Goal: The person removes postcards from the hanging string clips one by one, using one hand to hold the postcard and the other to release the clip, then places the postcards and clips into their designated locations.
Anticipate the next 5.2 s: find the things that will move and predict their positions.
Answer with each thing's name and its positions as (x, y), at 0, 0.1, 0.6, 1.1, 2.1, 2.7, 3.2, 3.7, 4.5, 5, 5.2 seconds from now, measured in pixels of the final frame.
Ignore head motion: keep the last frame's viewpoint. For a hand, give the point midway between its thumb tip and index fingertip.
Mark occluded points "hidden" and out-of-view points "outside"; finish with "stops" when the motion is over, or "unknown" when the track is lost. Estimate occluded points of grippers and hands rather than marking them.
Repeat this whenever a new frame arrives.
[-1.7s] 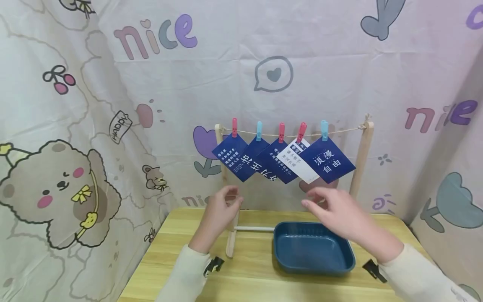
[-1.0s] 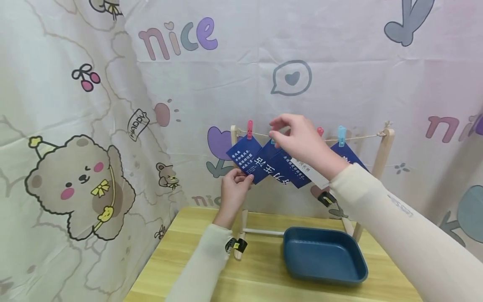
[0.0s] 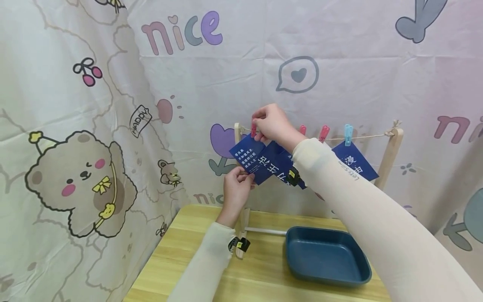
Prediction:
navy postcard with small text lines: (251, 159) (252, 160) (252, 160) (252, 160) (252, 160) (254, 168) (258, 177) (258, 186) (260, 204) (260, 220) (260, 224)
red clothespin: (254, 129) (254, 129) (254, 128) (254, 126) (254, 117) (258, 122) (260, 133) (266, 145) (278, 167) (281, 183) (283, 186)
left hand: (248, 174) (248, 174) (248, 174) (248, 174) (247, 177) (246, 184) (247, 192) (245, 200) (244, 216) (244, 230) (243, 232)
right hand: (247, 117) (248, 117) (248, 117) (248, 115) (251, 102) (255, 107) (257, 119) (262, 133) (274, 157) (278, 176) (280, 180)

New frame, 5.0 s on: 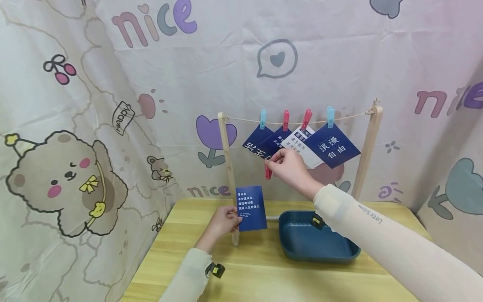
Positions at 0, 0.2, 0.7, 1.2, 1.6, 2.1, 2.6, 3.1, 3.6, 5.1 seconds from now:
navy postcard with small text lines: (251, 208) (251, 212) (251, 220) (253, 228) (253, 232) (253, 234) (253, 236) stops
red clothespin: (268, 170) (270, 173) (275, 184) (278, 189) (280, 192) (280, 196) (281, 201) (281, 205) (282, 209) (286, 217)
left hand: (235, 219) (235, 221) (236, 232) (237, 239) (238, 242) (239, 244) (239, 244) (239, 245) (238, 244) (241, 242)
right hand: (264, 164) (266, 167) (271, 178) (274, 184) (275, 186) (276, 191) (277, 196) (277, 200) (278, 203) (282, 215)

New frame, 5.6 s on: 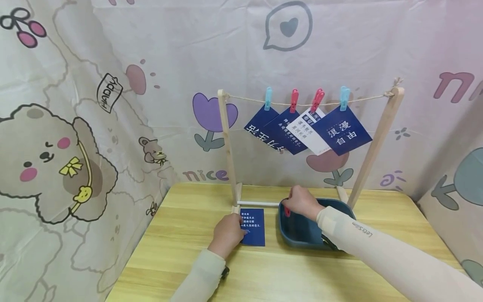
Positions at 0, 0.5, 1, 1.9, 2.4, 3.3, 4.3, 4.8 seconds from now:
red clothespin: (288, 211) (286, 214) (285, 218) (286, 222) stops
right hand: (284, 208) (284, 212) (282, 214) (283, 219) (282, 219) (282, 221) (281, 221) (286, 216)

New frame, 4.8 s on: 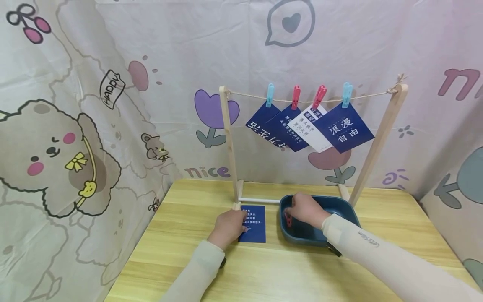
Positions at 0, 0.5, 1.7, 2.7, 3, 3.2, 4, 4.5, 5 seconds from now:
left hand: (241, 231) (241, 231) (252, 164) (257, 135) stops
right hand: (287, 213) (285, 212) (279, 174) (277, 129) (276, 117) (273, 111) (267, 88) (265, 78) (262, 84)

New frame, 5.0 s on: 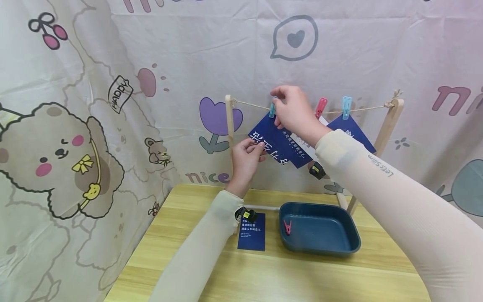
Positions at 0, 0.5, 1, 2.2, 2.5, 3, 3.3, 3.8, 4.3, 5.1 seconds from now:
navy postcard with large characters along its edge: (270, 137) (271, 137) (271, 137) (269, 140) (268, 143) (268, 144) (268, 145) (267, 147) (266, 149) (263, 154)
light blue clothespin: (272, 108) (273, 109) (273, 108) (277, 101) (279, 103) (278, 108) (278, 111) (279, 115) (278, 119) (281, 130)
left hand: (259, 142) (260, 141) (260, 141) (256, 145) (254, 146) (253, 147) (252, 146) (250, 147) (248, 148) (246, 151)
right hand: (267, 94) (270, 94) (270, 94) (275, 85) (277, 88) (278, 92) (279, 95) (278, 100) (277, 105) (279, 118)

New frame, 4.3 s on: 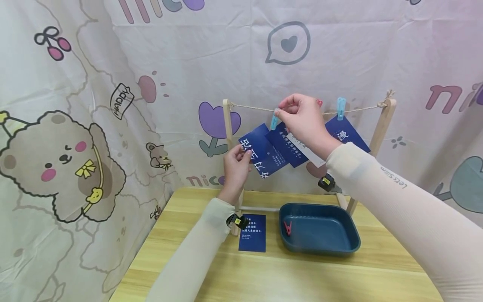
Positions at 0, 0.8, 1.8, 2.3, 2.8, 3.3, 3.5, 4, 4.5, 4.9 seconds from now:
navy postcard with large characters along its edge: (263, 150) (261, 156) (259, 169) (260, 175) (259, 183) (259, 192) (259, 195) (257, 202) (256, 207) (254, 212)
light blue clothespin: (274, 122) (277, 131) (285, 148) (290, 157) (292, 166) (293, 172) (293, 176) (294, 186) (295, 193) (295, 198)
left hand: (246, 150) (244, 153) (240, 161) (242, 166) (241, 174) (242, 183) (243, 186) (241, 192) (240, 197) (239, 203)
right hand: (273, 108) (275, 120) (284, 139) (289, 148) (292, 157) (293, 165) (293, 168) (293, 179) (293, 185) (293, 191)

